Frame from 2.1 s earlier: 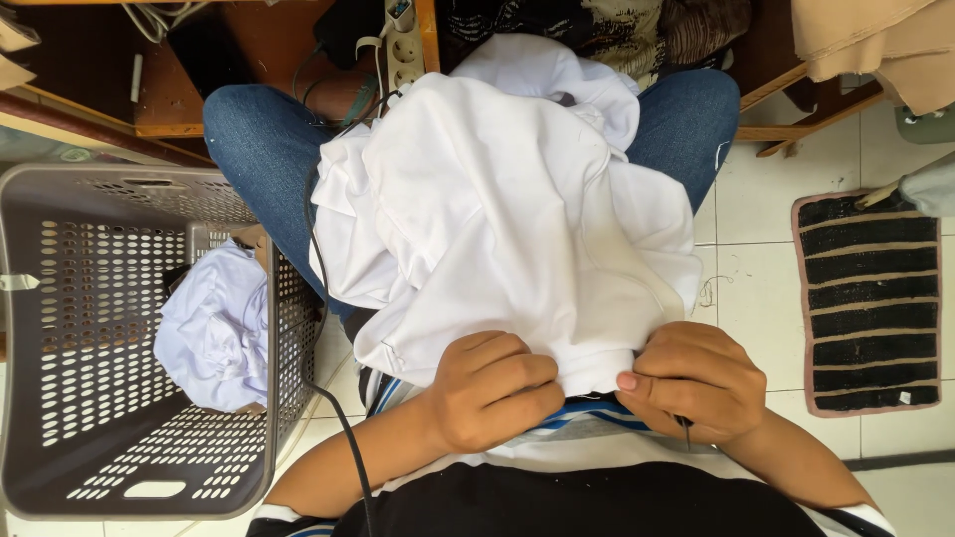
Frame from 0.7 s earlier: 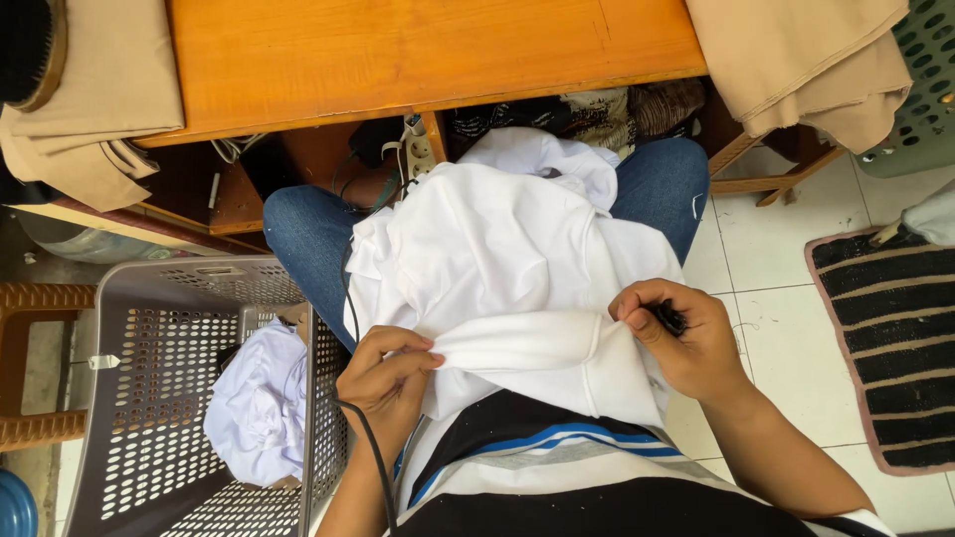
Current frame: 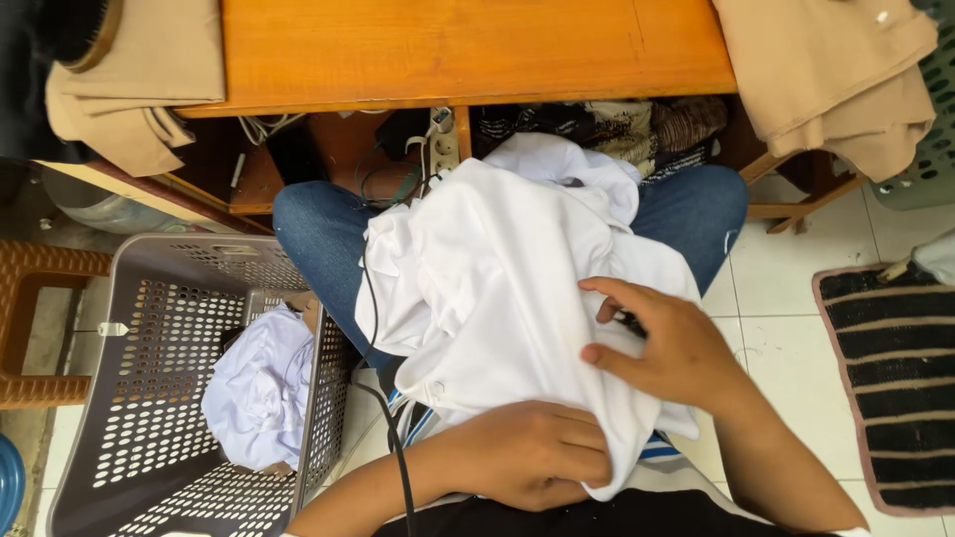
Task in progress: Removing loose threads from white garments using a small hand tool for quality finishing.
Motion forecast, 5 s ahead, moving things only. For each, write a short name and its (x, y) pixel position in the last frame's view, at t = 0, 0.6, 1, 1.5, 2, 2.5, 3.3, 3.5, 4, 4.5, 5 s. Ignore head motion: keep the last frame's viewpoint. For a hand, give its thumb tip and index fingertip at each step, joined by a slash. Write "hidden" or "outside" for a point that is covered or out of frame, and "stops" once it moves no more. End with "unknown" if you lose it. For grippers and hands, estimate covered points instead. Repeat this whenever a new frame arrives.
white garment: (522, 298) (617, 301) (572, 267) (557, 250) (561, 271) (558, 265) (529, 309) (519, 301) (524, 301) (499, 319) (492, 325)
small black thread snips: (630, 321) (750, 292) (817, 276) (684, 245) (705, 403) (633, 367) (730, 355) (689, 355) (663, 354) (655, 347) (686, 316)
left hand: (605, 482)/(586, 483) (463, 246)/(449, 260) (500, 233)/(492, 222) (597, 277)/(595, 274) (570, 348)/(567, 330) (521, 216)/(496, 214) (467, 414)/(399, 397) (357, 169)/(359, 267) (472, 251)/(457, 205) (385, 285)/(418, 275) (264, 299)/(268, 311)
right hand: (584, 355)/(582, 287) (854, 331)/(918, 252) (768, 282)/(785, 259) (638, 244)/(639, 239) (638, 406)/(654, 396) (597, 380)/(596, 354) (667, 369)/(676, 355) (635, 371)/(638, 360) (616, 387)/(619, 366) (611, 380)/(612, 361) (636, 313)/(641, 310)

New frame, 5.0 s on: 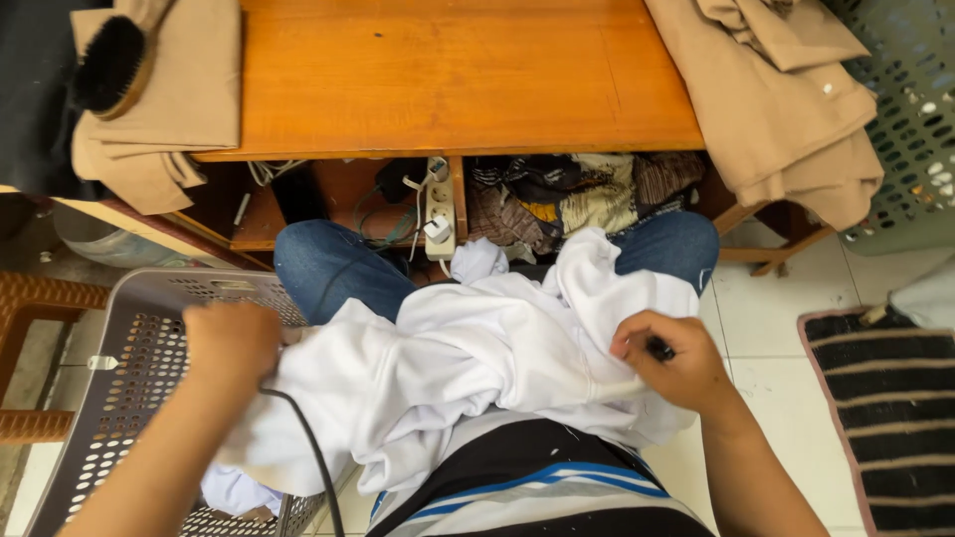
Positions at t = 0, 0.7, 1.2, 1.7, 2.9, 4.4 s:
white garment: (477, 358) (484, 354) (470, 341) (452, 362) (458, 346) (449, 334)
small black thread snips: (658, 349) (649, 342) (634, 337) (657, 336) (666, 334) (638, 358)
left hand: (257, 331)/(260, 342) (386, 275)/(391, 198) (576, 371)/(554, 339) (545, 392)/(583, 350) (553, 358)/(568, 329) (553, 366)/(553, 351)
right hand: (611, 346)/(616, 344) (611, 329)/(599, 302) (602, 354)/(593, 310) (611, 326)/(602, 353) (626, 305)/(624, 316) (583, 344)/(589, 333)

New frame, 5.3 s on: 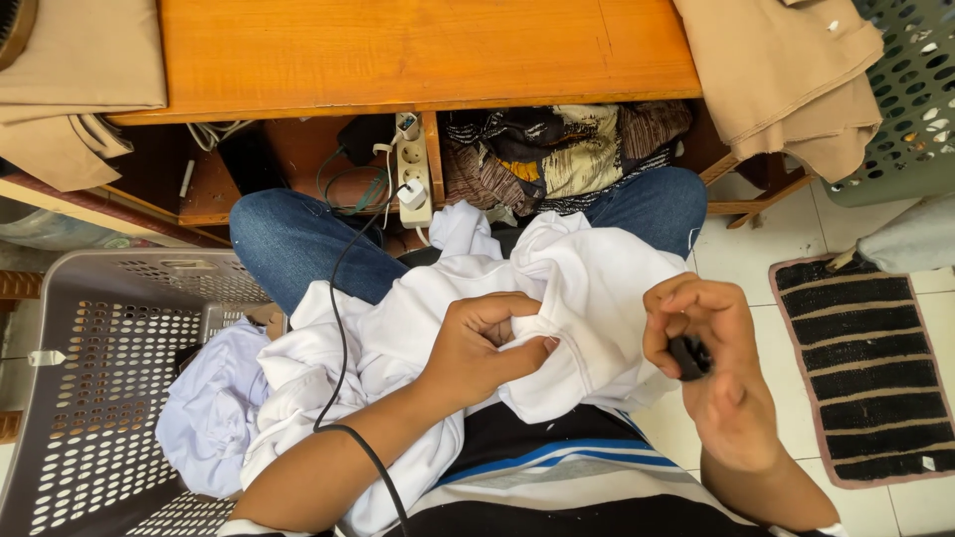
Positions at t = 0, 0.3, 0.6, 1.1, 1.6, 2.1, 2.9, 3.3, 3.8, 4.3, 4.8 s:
white garment: (440, 325) (444, 321) (448, 315) (453, 310) stops
small black thread snips: (688, 357) (620, 368) (608, 363) (604, 362) (596, 357) (598, 359) (596, 358) (609, 364) stops
left hand: (556, 342)/(561, 327) (553, 334)/(567, 311) (559, 352)/(573, 326) (562, 358)/(578, 331) stops
right hand: (748, 395)/(673, 311) (617, 389)/(604, 340) (578, 359)/(586, 342) (579, 355)/(592, 348) (580, 350)/(593, 343) (578, 354)/(591, 346) (575, 347)/(590, 343) (579, 353)/(591, 346) (576, 350)/(589, 346) (572, 355)/(592, 347) (574, 358)/(589, 347)

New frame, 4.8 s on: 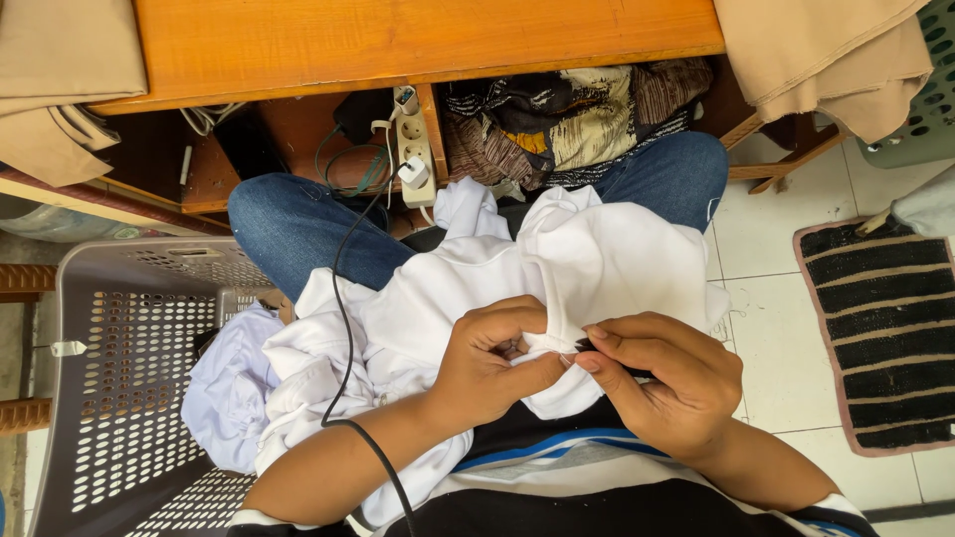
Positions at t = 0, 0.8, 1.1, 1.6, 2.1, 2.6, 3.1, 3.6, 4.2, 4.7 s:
small black thread snips: (612, 359) (590, 342) (588, 341) (586, 341) (586, 340) (583, 342) (587, 344) (585, 344) (636, 379) (639, 348)
right hand: (581, 354)/(597, 343) (573, 349)/(599, 333) (573, 346)/(595, 334) (569, 348)/(594, 332) (575, 345)/(597, 330) (570, 348)/(592, 333) (572, 346)/(589, 335) (574, 351)/(592, 337) (569, 395)/(572, 327) (604, 320)/(604, 345)

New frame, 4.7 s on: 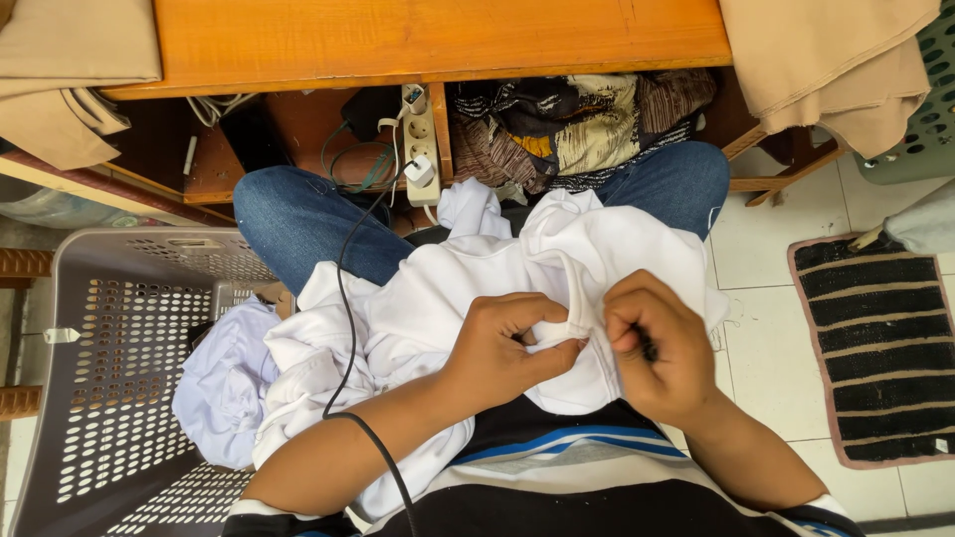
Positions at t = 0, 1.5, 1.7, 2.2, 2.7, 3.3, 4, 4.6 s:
small black thread snips: (646, 345) (648, 383) (629, 382) (635, 346) (617, 339) (605, 338) stops
right hand: (612, 316)/(611, 341) (587, 334)/(586, 334) (595, 332)/(589, 345) (609, 348)/(620, 327) (591, 336)/(594, 339) (588, 330)/(589, 340) stops

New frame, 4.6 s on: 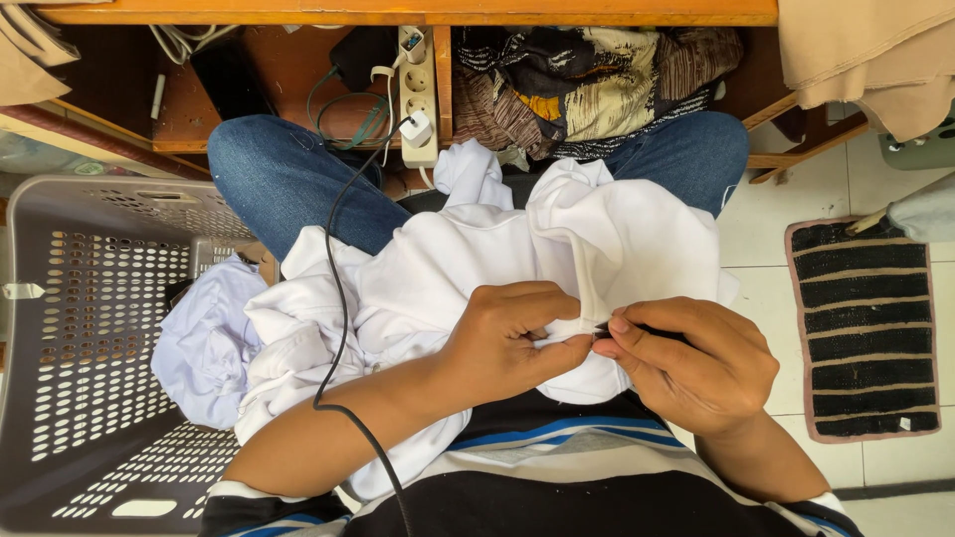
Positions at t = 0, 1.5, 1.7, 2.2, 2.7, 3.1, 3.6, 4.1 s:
small black thread snips: (627, 330) (603, 327) (601, 326) (606, 332) (600, 330) (600, 329) (677, 356) (651, 345)
right hand: (606, 320)/(613, 330) (605, 320)/(608, 326) (601, 318)/(605, 325) (605, 325)/(615, 328) (597, 325)/(606, 329) (598, 323)/(603, 330) (593, 393)/(636, 311) (610, 306)/(608, 328)

